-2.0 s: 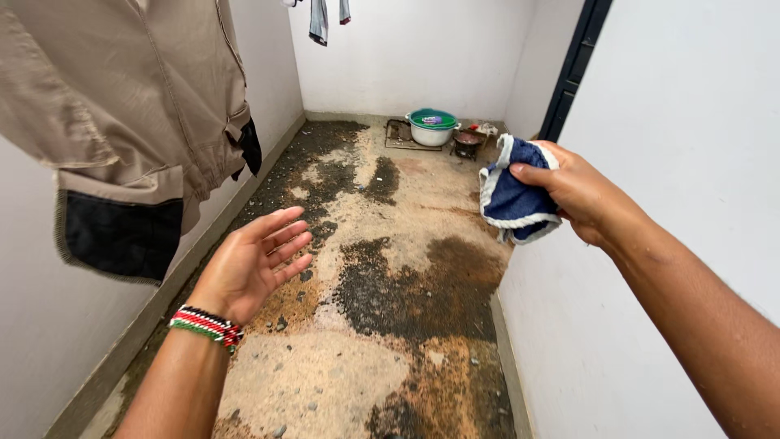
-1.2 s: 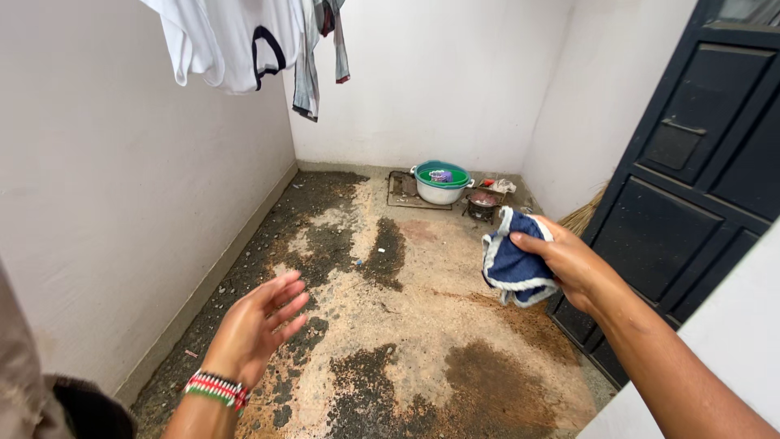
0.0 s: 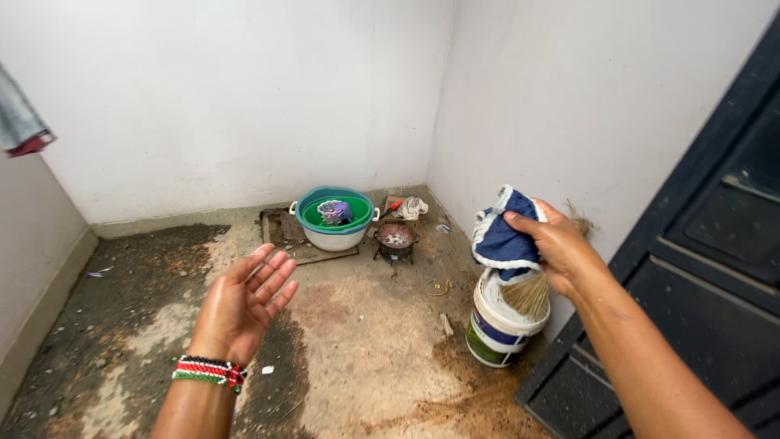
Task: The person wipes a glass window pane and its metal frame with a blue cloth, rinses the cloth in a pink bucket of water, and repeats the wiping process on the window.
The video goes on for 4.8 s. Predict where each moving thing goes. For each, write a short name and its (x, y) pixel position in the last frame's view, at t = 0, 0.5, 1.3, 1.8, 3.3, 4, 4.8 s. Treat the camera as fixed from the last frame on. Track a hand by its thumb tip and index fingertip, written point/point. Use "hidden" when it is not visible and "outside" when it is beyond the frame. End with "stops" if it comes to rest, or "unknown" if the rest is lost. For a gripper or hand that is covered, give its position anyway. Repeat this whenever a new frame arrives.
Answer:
blue cloth with white trim: (505, 235) (438, 152) (400, 107) (383, 109) (393, 89) (436, 160) (327, 283)
left hand: (256, 256)/(271, 249) (296, 151)/(304, 152) (329, 105)/(333, 106) (330, 100)/(333, 102) (340, 88)/(343, 93) (397, 116)/(402, 123) (440, 200)/(450, 222)
right hand: (509, 218)/(509, 205) (437, 134)/(440, 131) (399, 93)/(402, 92) (382, 97)/(388, 97) (399, 75)/(399, 86) (444, 147)/(450, 162) (330, 274)/(334, 289)

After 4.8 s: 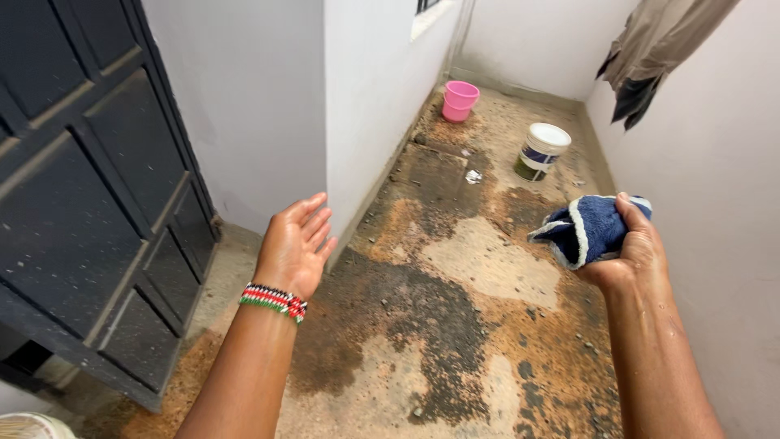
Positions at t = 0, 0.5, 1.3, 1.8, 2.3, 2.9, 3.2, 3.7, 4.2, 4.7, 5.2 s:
blue cloth with white trim: (591, 229) (481, 188) (344, 111) (342, 102) (344, 105) (370, 107) (388, 119) (439, 153) (464, 185) (493, 242) (469, 197)
dark metal door with glass panes: (85, 171) (85, 171) (166, 22) (193, 14) (204, 4) (291, 45) (320, 76) (344, 85) outside stops
left hand: (310, 203)/(324, 198) (254, 178)/(264, 178) (136, 101)/(61, 100) (161, 90)/(137, 75) (205, 112)/(200, 98) (293, 118)/(310, 93) (350, 139)/(352, 108) (386, 149)/(396, 146) (381, 160)/(393, 169) (457, 167)/(474, 192) (454, 194)/(492, 205)
right hand: (618, 195)/(607, 197) (491, 176)/(488, 173) (345, 97)/(354, 107) (342, 84)/(355, 98) (343, 87)/(355, 100) (371, 92)/(380, 102) (388, 106)/(397, 104) (446, 140)/(457, 141) (486, 171)/(490, 184) (545, 227)/(535, 235) (501, 177)/(515, 186)

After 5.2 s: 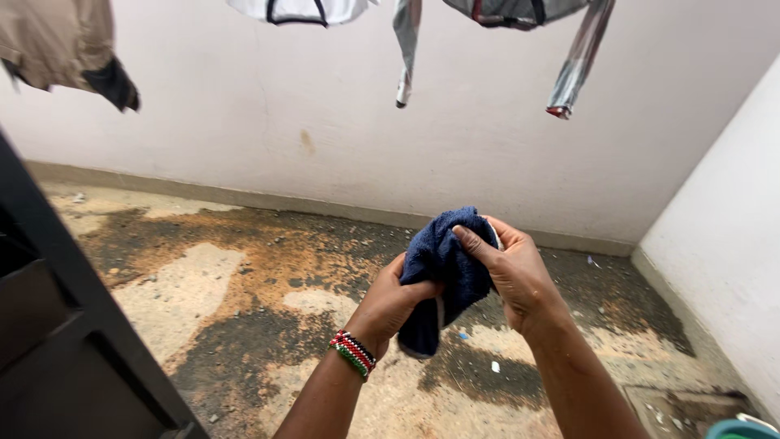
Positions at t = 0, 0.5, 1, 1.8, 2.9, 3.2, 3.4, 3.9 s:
blue cloth with white trim: (442, 271) (383, 202) (254, 134) (259, 79) (283, 108) (294, 119) (271, 107) (336, 153)
left hand: (441, 283)/(438, 257) (336, 189)/(358, 189) (225, 96)/(273, 88) (230, 26)/(249, 23) (240, 54)/(248, 51) (246, 58)/(251, 43) (261, 55)/(269, 41) outside
right hand: (464, 233)/(458, 230) (410, 126)/(409, 124) (268, 89)/(277, 59) outside (277, 59)/(284, 62) (284, 52)/(290, 58) (276, 51)/(286, 56) (334, 77)/(346, 82)

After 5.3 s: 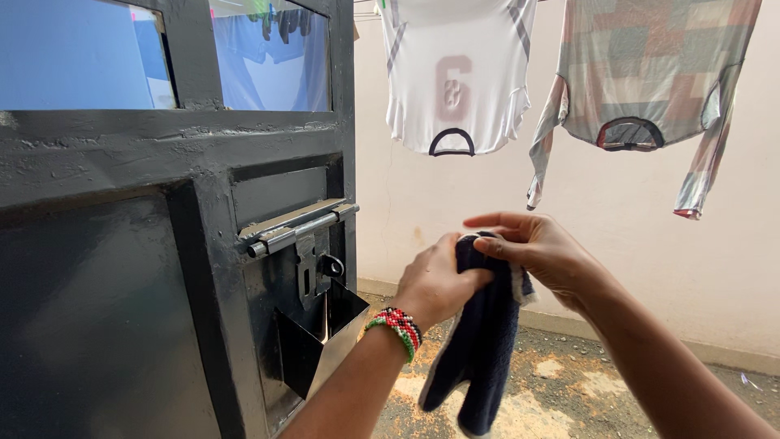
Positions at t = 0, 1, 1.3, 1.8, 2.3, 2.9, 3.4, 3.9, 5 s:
blue cloth with white trim: (481, 327) (439, 297) (472, 319) (463, 324) (473, 332) (499, 316) (488, 340) (525, 335) (512, 330)
left hand: (489, 280)/(464, 243) (440, 237)/(439, 239) (512, 272)/(483, 243) (459, 247)/(467, 247) (466, 241)/(480, 224) (478, 243)/(457, 239) (452, 233)/(449, 228) (428, 291)/(426, 302) (486, 338)/(481, 329)
right hand: (479, 243)/(469, 230) (464, 212)/(452, 203) (472, 208)/(491, 205) (476, 242)/(465, 228) (498, 233)/(478, 234) (523, 214)/(503, 211) (479, 245)/(467, 244) (521, 213)/(509, 218) (550, 188)/(532, 194)

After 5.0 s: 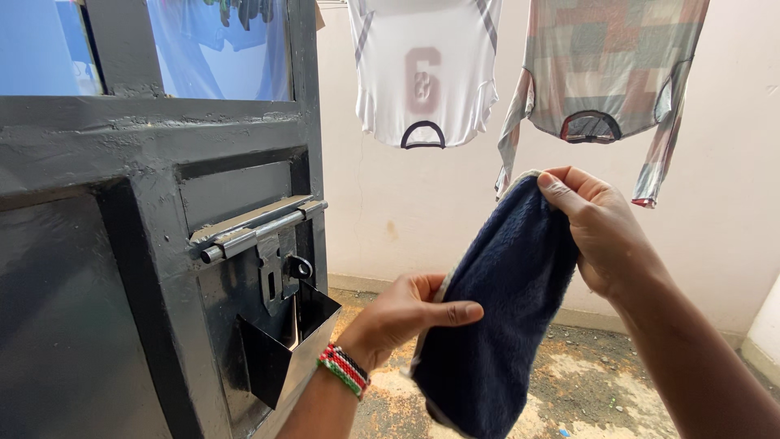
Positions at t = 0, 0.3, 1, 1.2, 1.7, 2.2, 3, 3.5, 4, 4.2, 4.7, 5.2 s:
blue cloth with white trim: (500, 305) (480, 293) (495, 232) (493, 236) (499, 259) (495, 270) (503, 263) (473, 234) (425, 210) (389, 203) (263, 188) (170, 178)
left hand: (475, 307)/(473, 303) (486, 219)/(490, 214) (486, 196)/(491, 170) (480, 201)/(485, 171) (468, 231)/(467, 234) (461, 247)/(439, 247) (481, 234)/(436, 204) (457, 230)/(443, 231) (417, 184)/(415, 196) (372, 183)/(374, 190) (150, 224)/(148, 228) (51, 210)/(41, 206)
right hand: (545, 181)/(528, 186) (518, 217)/(519, 216) (571, 187)/(514, 215) (556, 190)/(519, 212) (530, 225)/(528, 217) (548, 218)/(535, 226) (520, 242)/(510, 237) (477, 211)/(476, 217) (423, 185)/(416, 189) (388, 186)/(379, 185) (264, 171)/(260, 170) (170, 162)/(168, 161)

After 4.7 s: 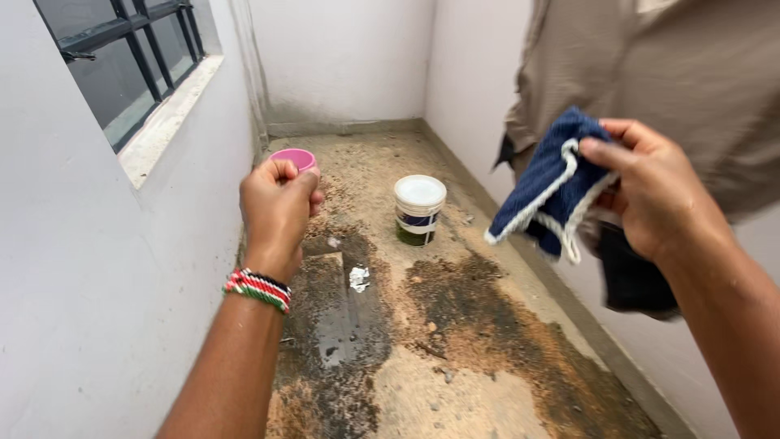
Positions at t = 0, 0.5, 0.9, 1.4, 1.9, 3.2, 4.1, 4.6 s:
blue cloth with white trim: (555, 183) (464, 88) (469, 37) (440, 20) (381, 24) (287, 47) (299, 168) (300, 205)
left hand: (315, 172)/(304, 180) (324, 92)/(319, 85) (357, 77)/(336, 68) (326, 41)/(315, 40) (318, 41)/(322, 56) (263, 62)/(267, 72) (297, 175)/(294, 175) (316, 209)/(308, 215)
right hand: (584, 145)/(578, 138) (476, 59)/(476, 57) (478, 12)/(479, 6) outside/(442, 1) (380, 8)/(380, 10) (277, 37)/(275, 41) (296, 162)/(297, 165) (311, 193)/(304, 195)

